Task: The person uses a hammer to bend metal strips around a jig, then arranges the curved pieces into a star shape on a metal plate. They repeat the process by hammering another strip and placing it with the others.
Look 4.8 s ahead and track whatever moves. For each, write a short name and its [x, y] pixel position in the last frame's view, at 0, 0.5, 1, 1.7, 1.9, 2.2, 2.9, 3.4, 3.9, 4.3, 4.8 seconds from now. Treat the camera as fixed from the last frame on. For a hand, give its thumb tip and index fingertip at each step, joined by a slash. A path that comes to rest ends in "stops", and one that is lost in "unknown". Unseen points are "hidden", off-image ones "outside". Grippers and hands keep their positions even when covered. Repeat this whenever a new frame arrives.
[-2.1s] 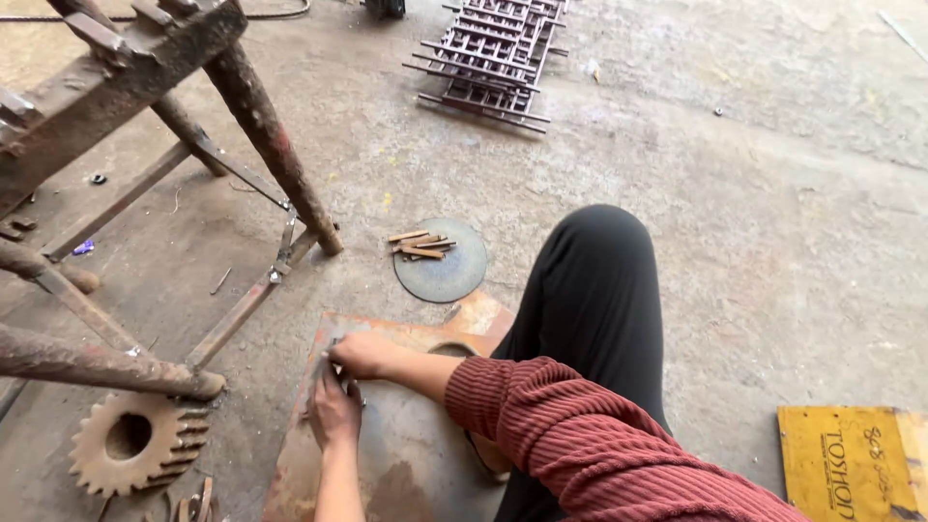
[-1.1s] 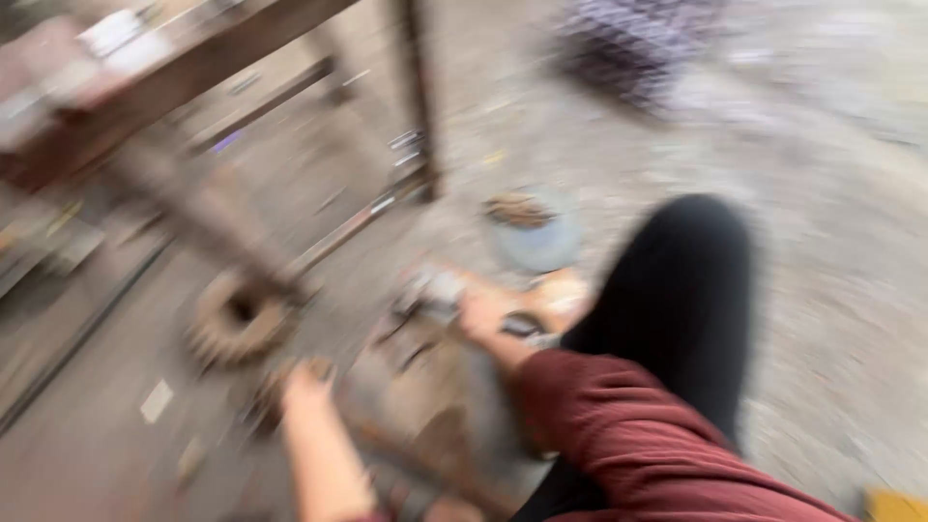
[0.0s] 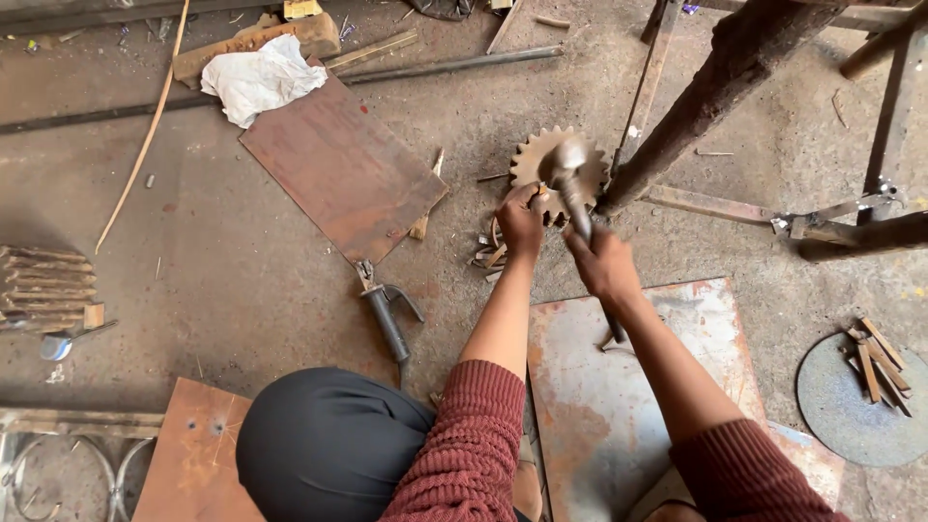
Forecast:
metal-handled hammer: [576, 207] [631, 186] [642, 169] [621, 168] [592, 207] [591, 200] [593, 223] [600, 196] [584, 206] [598, 228] [710, 383]
short rusty metal strip: [539, 190] [543, 189] [547, 189] [551, 215] [550, 216] [549, 218] [545, 225] [535, 207] [537, 216] [540, 214] [635, 237]
left hand: [542, 194]/[539, 183] [547, 194]/[541, 183] [550, 192]/[544, 180] [555, 220]/[545, 219] [554, 222]/[542, 222] [550, 222]/[544, 223] [546, 227]/[543, 212] [536, 217]/[531, 221] [530, 227]/[526, 230] [537, 229]/[532, 231] [616, 255]/[620, 247]
right hand: [571, 225]/[583, 238] [612, 214]/[611, 227] [627, 202]/[618, 218] [617, 202]/[615, 222] [588, 217]/[593, 231] [592, 213]/[599, 245] [591, 231]/[607, 254] [594, 225]/[597, 243] [581, 225]/[588, 244] [599, 240]/[607, 265] [704, 377]/[705, 398]

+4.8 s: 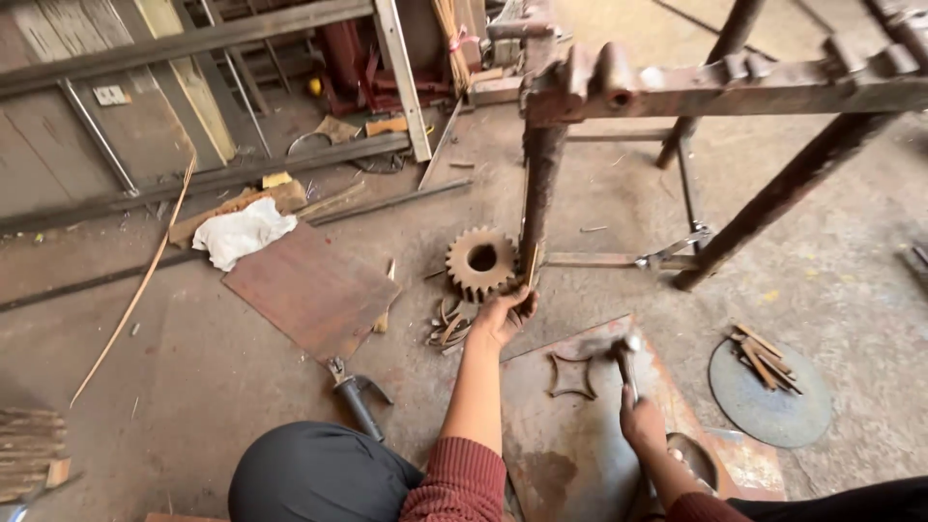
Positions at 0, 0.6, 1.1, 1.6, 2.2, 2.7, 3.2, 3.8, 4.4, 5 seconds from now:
metal-handled hammer: [629, 384] [633, 394] [641, 396] [643, 400] [844, 108] outside outside [740, 99] [806, 88] [829, 81]
short rusty metal strip: [532, 271] [588, 141] [583, 132] [613, 102] [611, 105] [613, 115] [612, 109] [609, 104] [619, 106] [619, 108]
left hand: [523, 286]/[525, 281] [553, 171]/[557, 163] [547, 155]/[549, 153] [557, 125]/[560, 124] [558, 125]/[561, 122] [548, 132]/[562, 133] [559, 131]/[561, 130] [556, 130]/[558, 130] [563, 133]/[563, 130] [562, 130]/[567, 131]
right hand: [621, 377]/[632, 402] [628, 392]/[629, 419] [635, 395]/[635, 424] [642, 383]/[631, 412] [837, 169]/[839, 189] outside/[895, 84] [923, 50]/[890, 83] [802, 120]/[816, 120] [827, 146]/[836, 132] [801, 138]/[814, 156]

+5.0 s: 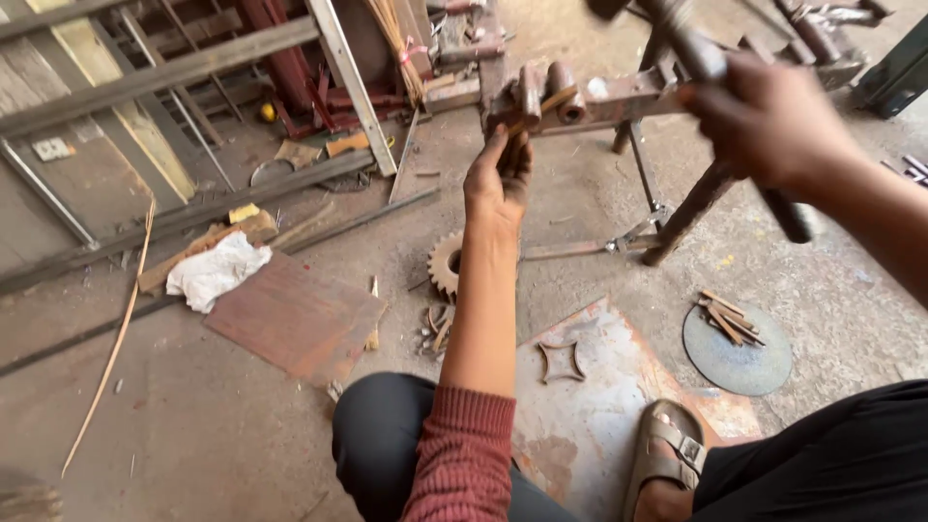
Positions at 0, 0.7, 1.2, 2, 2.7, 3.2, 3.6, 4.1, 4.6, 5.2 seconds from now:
metal-handled hammer: [696, 61] [784, 104] [867, 144] [866, 125] [846, 153] [701, 75] [660, 89] [730, 154] [739, 167] [753, 173]
short rusty metal strip: [548, 106] [558, 107] [551, 103] [560, 101] [551, 101] [543, 97] [545, 99] [570, 163] [627, 219] [652, 211]
left hand: [502, 130]/[507, 132] [511, 131]/[517, 126] [509, 128]/[513, 123] [519, 127]/[523, 118] [510, 127]/[517, 124] [504, 127]/[508, 124] [505, 135]/[509, 131] [575, 199]/[582, 173] [653, 236]/[653, 220] [621, 213]/[605, 216]
right hand: [684, 107]/[698, 122] [669, 91]/[695, 103] [775, 26]/[768, 64] [764, 25]/[764, 61] [837, 41]/[814, 78] [689, 88]/[698, 114] [664, 120]/[675, 130] [696, 208]/[713, 208] [675, 238]/[708, 218] [708, 211]/[715, 205]

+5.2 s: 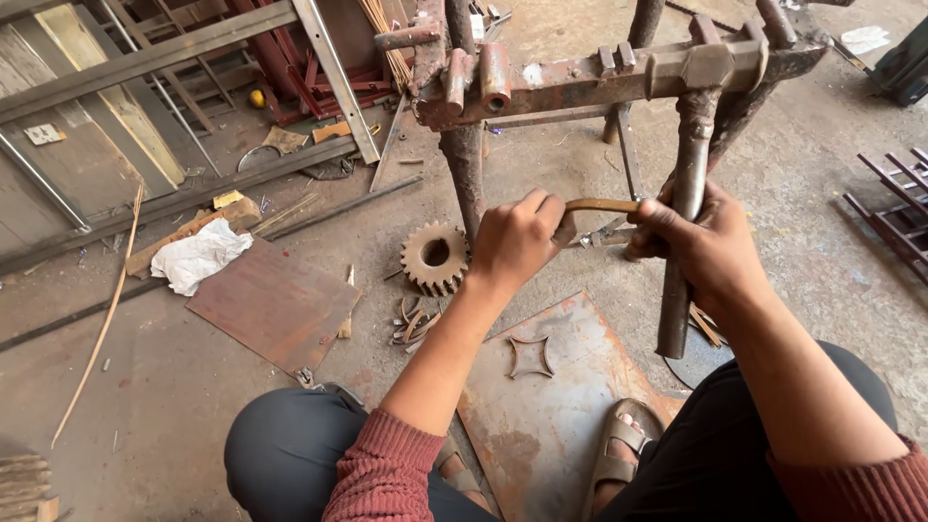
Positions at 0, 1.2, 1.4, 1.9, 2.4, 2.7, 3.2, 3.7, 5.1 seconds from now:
metal-handled hammer: [692, 167] [672, 196] [719, 154] [625, 92] [717, 76] [791, 109] [675, 59] [604, 90] [775, 196]
short rusty metal strip: [597, 204] [519, 84] [519, 84] [518, 90] [516, 92] [510, 91] [506, 97] [509, 90] [524, 92]
left hand: [570, 206]/[556, 209] [493, 112]/[486, 122] [493, 111]/[486, 120] [499, 116]/[484, 125] [494, 119]/[486, 132] [494, 122]/[483, 126] [494, 124]/[482, 124] [495, 132]/[485, 133] [503, 120]/[493, 123]
right hand: [645, 206]/[657, 199] [640, 223]/[650, 228] [688, 205]/[702, 213] [636, 101]/[661, 100] [664, 84]/[686, 83] [677, 92]/[694, 95] [662, 105]/[675, 108] [651, 96]/[662, 107] [830, 67]/[832, 123]

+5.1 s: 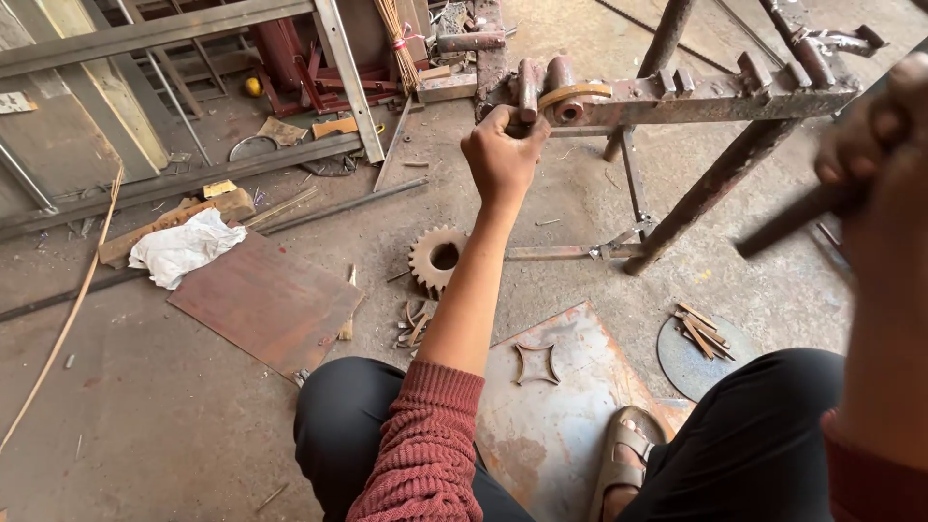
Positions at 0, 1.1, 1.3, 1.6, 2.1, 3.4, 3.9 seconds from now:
metal-handled hammer: [826, 200] [763, 103] [686, 46] [709, 62] [677, 251] [630, 360] [630, 360]
short rusty metal strip: [566, 93] [546, 95] [545, 102] [542, 91] [596, 157] [531, 346] [532, 348]
left hand: [542, 119]/[531, 120] [528, 129]/[519, 143] [527, 129]/[516, 140] [527, 130]/[517, 139] [562, 184]/[541, 189] [509, 350]/[511, 353] [509, 354]/[509, 355]
right hand: [881, 86]/[879, 137] [765, 27]/[757, 52] [700, 93]/[707, 96] [701, 99]/[731, 106] [647, 258]/[660, 261] [548, 350]/[549, 344] [551, 355]/[554, 349]

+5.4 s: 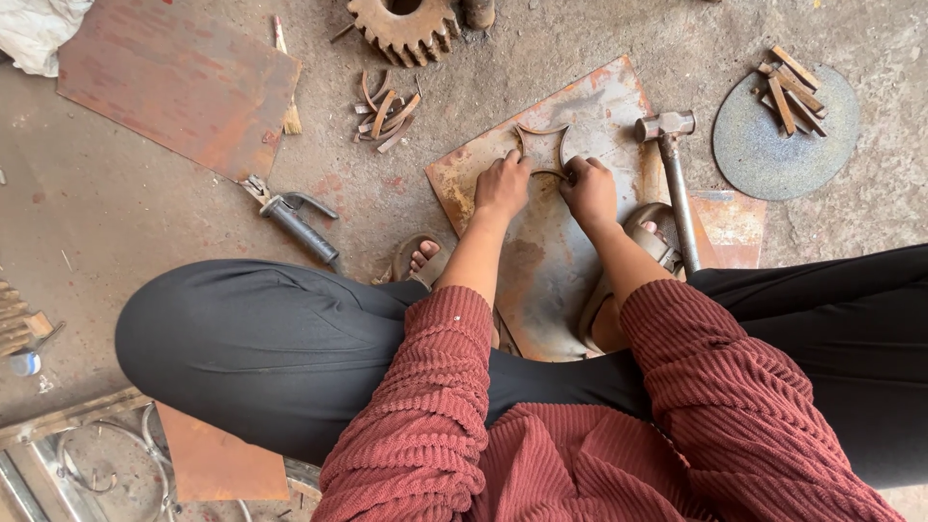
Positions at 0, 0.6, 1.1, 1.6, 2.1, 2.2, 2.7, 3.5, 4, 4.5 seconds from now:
metal-handled hammer: [674, 177] [674, 177] [674, 177] [674, 177] [674, 177] [674, 177] [667, 169] [425, 44] [448, 41] [463, 61]
short rusty metal strip: [545, 171] [553, 175] [550, 177] [484, 143] [531, 124] [518, 118] [416, 35] [402, 44] [417, 41] [408, 38]
left hand: [514, 177]/[520, 169] [531, 169]/[533, 167] [533, 173]/[533, 167] [484, 143]/[484, 138] [533, 145]/[535, 143] [522, 134]/[521, 130] [405, 56]/[399, 43] stops
right hand: [566, 184]/[568, 172] [568, 184]/[569, 171] [564, 186]/[566, 174] [557, 179]/[561, 169] [545, 144]/[540, 146] [559, 134]/[560, 133] [655, 193]/[672, 191] [425, 59]/[448, 61] [440, 57]/[459, 57] [461, 83]/[484, 89]

